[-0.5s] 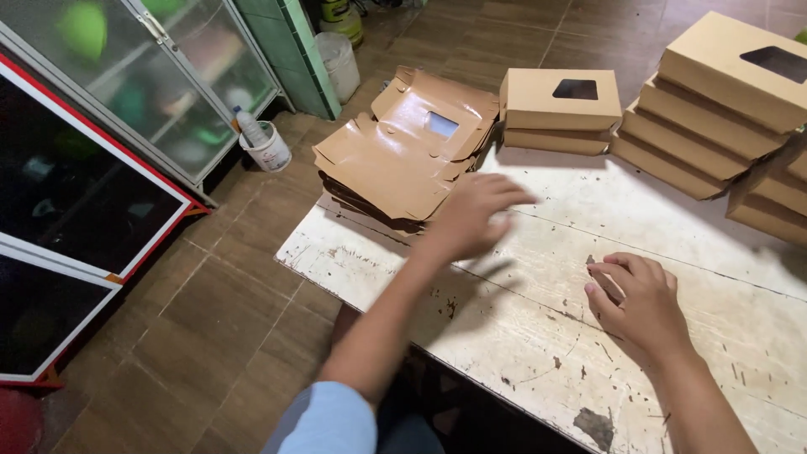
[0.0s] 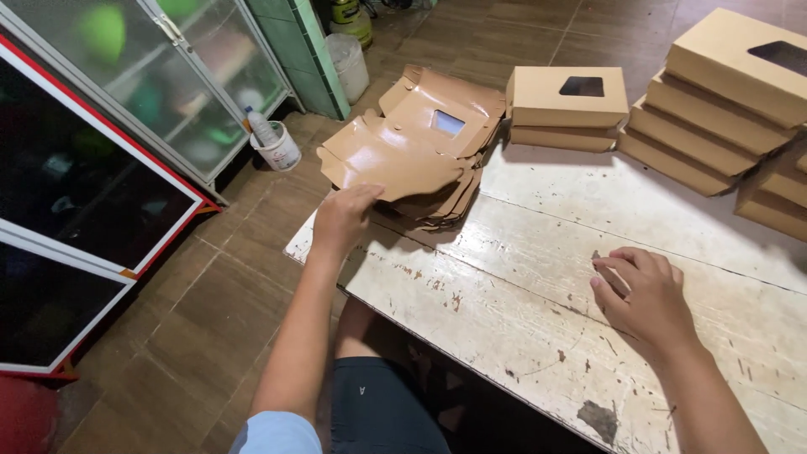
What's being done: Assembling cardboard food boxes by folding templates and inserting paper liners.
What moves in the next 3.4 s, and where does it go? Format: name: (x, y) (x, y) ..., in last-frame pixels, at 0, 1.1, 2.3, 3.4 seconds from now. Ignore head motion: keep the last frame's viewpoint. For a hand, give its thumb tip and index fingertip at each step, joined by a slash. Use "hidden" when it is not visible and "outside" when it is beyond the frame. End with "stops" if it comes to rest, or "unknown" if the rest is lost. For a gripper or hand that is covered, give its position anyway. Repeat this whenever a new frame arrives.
flat brown cardboard box template with window: (409, 139) (491, 202) (591, 277) (601, 267)
left hand: (353, 211)/(383, 189) (480, 277)/(493, 266) (633, 339)/(659, 297) (601, 263)/(613, 236)
right hand: (595, 282)/(594, 265) (609, 284)/(610, 265) (708, 312)/(709, 312) (742, 276)/(722, 259)

